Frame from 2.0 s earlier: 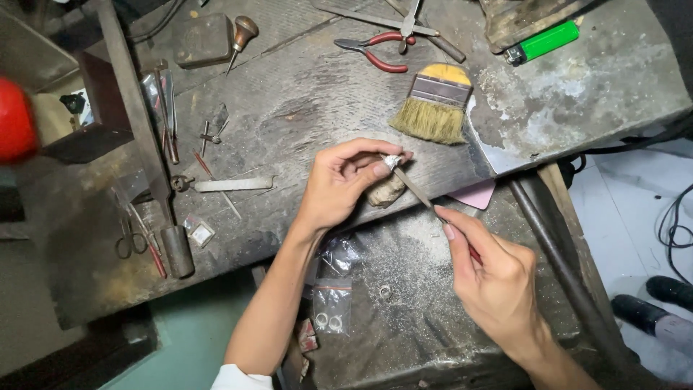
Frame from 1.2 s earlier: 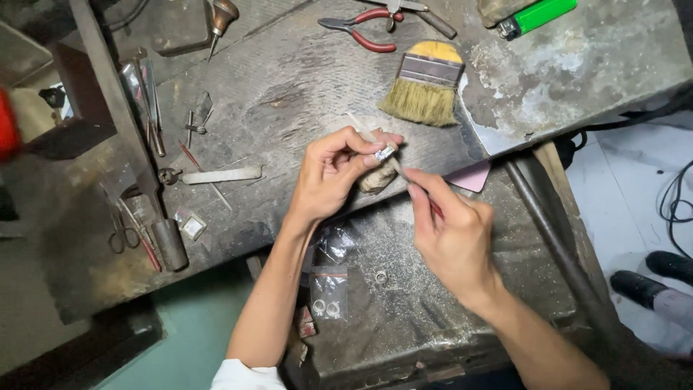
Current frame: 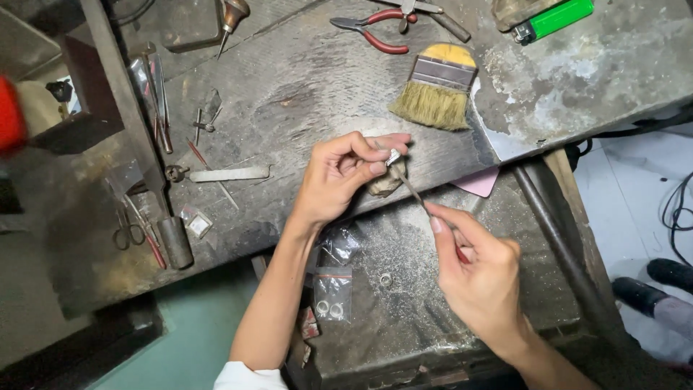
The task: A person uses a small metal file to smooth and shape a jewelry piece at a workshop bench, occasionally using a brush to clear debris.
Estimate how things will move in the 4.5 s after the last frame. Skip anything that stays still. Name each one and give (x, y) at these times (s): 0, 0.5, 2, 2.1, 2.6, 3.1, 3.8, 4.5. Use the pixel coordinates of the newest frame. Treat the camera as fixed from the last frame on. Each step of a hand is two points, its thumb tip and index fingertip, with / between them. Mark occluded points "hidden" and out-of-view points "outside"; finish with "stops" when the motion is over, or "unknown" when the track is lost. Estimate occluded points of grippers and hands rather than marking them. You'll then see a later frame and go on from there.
red-handled needle file: (427, 209) (410, 182) (425, 216) (423, 208) (397, 166) (412, 190) (391, 154) (431, 217)
right hand: (435, 230)/(430, 207) (427, 206)/(412, 192) (443, 250)/(431, 219) (434, 243)/(428, 211) (414, 208)/(409, 178) (429, 233)/(422, 196) (412, 197)/(406, 165) (451, 253)/(443, 225)

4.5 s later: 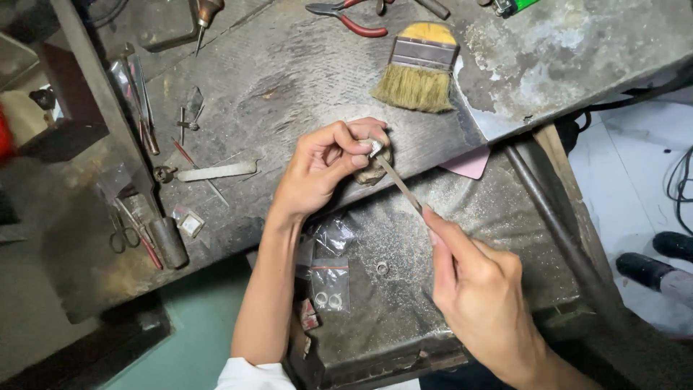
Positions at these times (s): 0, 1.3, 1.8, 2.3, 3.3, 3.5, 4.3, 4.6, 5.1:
silver ring with a wide face: (375, 147) (374, 152) (373, 150) (373, 155) (372, 152) (374, 153) (373, 152) (339, 138) (316, 139)
red-handled needle file: (416, 204) (395, 174) (375, 147) (385, 165) (418, 203) (373, 144) (379, 149) (447, 183) (373, 161)
left hand: (367, 157)/(357, 159) (365, 161)/(362, 163) (364, 159)/(362, 159) (366, 163)/(362, 165) (365, 161)/(362, 162) (364, 162)/(362, 161) (365, 161)/(361, 163) (334, 140)/(337, 127) (309, 150)/(315, 118)
right hand: (438, 239)/(428, 211) (416, 214)/(407, 185) (397, 183)/(387, 155) (402, 201)/(391, 171) (436, 236)/(427, 211) (396, 186)/(388, 158) (408, 185)/(396, 164) (471, 214)/(462, 191) (388, 177)/(378, 145)

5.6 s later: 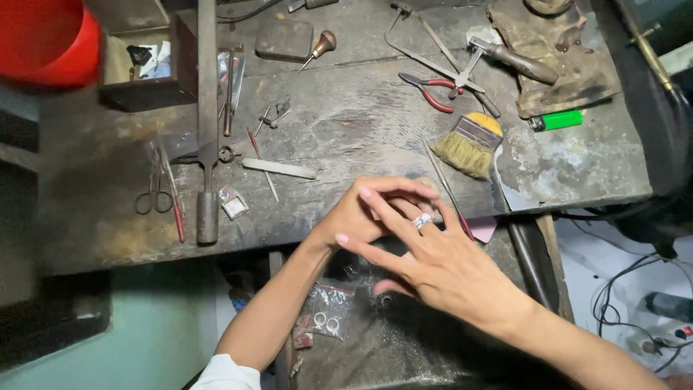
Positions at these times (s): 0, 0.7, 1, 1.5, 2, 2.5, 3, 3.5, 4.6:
silver ring with a wide face: (422, 221) (428, 205) (421, 212) (418, 224) (414, 221) (391, 185) (395, 165) (399, 169) hidden
red-handled needle file: (448, 191) (448, 191) (448, 191) (448, 191) (448, 191) (448, 191) (439, 147) (374, 102) (374, 102)
wide brush with yellow stub handle: (472, 143) (472, 143) (472, 143) (472, 143) (472, 143) (472, 143) (472, 143) (458, 140) (433, 225)
left hand: (418, 219)/(430, 195) (388, 166)/(388, 157) (397, 193)/(404, 172) (412, 226)/(420, 209) (397, 218)/(407, 170) (390, 197)/(395, 178) (399, 175)/(401, 171) (398, 176)/(388, 170) (395, 215)/(404, 206)
right hand: (372, 290)/(341, 238) (362, 255)/(372, 205) (363, 248)/(394, 236) (388, 234)/(386, 233) (382, 251)/(386, 242) (414, 317)/(391, 296) (463, 190)/(457, 183) (459, 138)/(483, 114) (433, 228)/(455, 217)

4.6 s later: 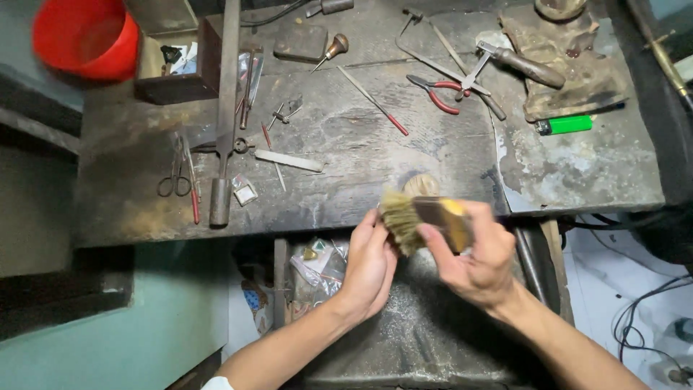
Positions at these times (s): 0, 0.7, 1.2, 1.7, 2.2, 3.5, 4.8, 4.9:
silver ring with a wide face: hidden (408, 179) (409, 166) (416, 169) (417, 164) (416, 160) (422, 195) (417, 195)
wide brush with yellow stub handle: (428, 222) (494, 159) stops
left hand: (391, 210)/(401, 202) (409, 195)/(394, 187) (410, 174)/(408, 157) (422, 177)/(418, 160) (424, 173)/(418, 156) (422, 171)/(414, 152) (414, 196)/(415, 186) (409, 194)/(411, 185)
right hand: (427, 224)/(448, 213) (485, 163)/(510, 151) (481, 43)/(493, 35) unknown

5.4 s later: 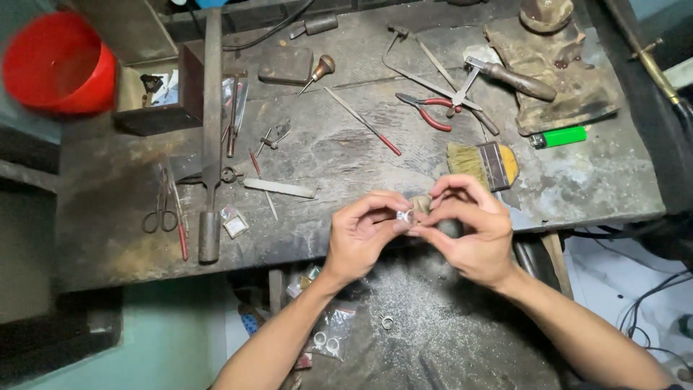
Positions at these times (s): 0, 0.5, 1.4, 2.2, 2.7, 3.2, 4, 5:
silver ring with a wide face: (404, 216) (389, 201) (390, 198) (396, 202) (403, 203) (397, 205) (401, 207) (431, 196)
long metal file with dark handle: (458, 90) (458, 90) (467, 93) (542, 229) (470, 265) (470, 234) (456, 236) (461, 248)
left hand: (406, 221)/(404, 204) (396, 213)/(387, 184) (394, 211)/(388, 184) (401, 217)/(394, 192) (402, 213)/(400, 191) (401, 217)/(390, 184) (405, 219)/(395, 187) (427, 197)/(433, 192)
right hand: (415, 220)/(423, 214) (397, 130)/(390, 120) (493, 134)/(490, 105) (519, 276)/(527, 261) (469, 302)/(472, 281) (481, 265)/(483, 246) (463, 264)/(468, 245) (466, 270)/(469, 250)

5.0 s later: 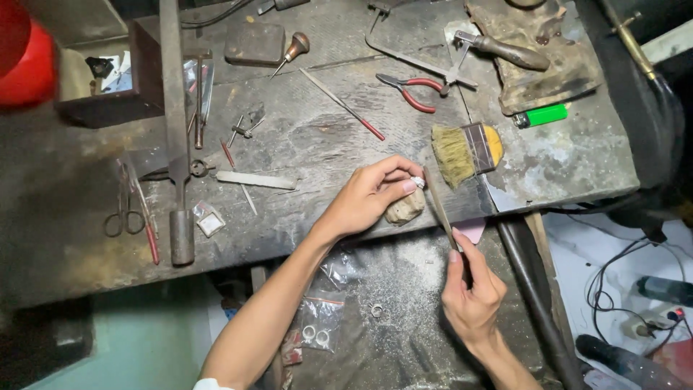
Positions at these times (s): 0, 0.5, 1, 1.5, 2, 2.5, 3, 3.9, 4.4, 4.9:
long metal file with dark handle: (448, 233) (444, 228) (423, 190) (444, 225) (447, 214) (425, 190) (438, 215) (449, 204) (449, 202) (460, 246)
right hand: (454, 256)/(457, 235) (454, 258)/(449, 241) (440, 215)/(428, 199) (454, 253)/(445, 237) (457, 243)/(449, 226) (442, 220)/(430, 206) (451, 239)/(440, 227) (457, 231)/(450, 213) (456, 231)/(450, 211) (467, 268)/(472, 247)

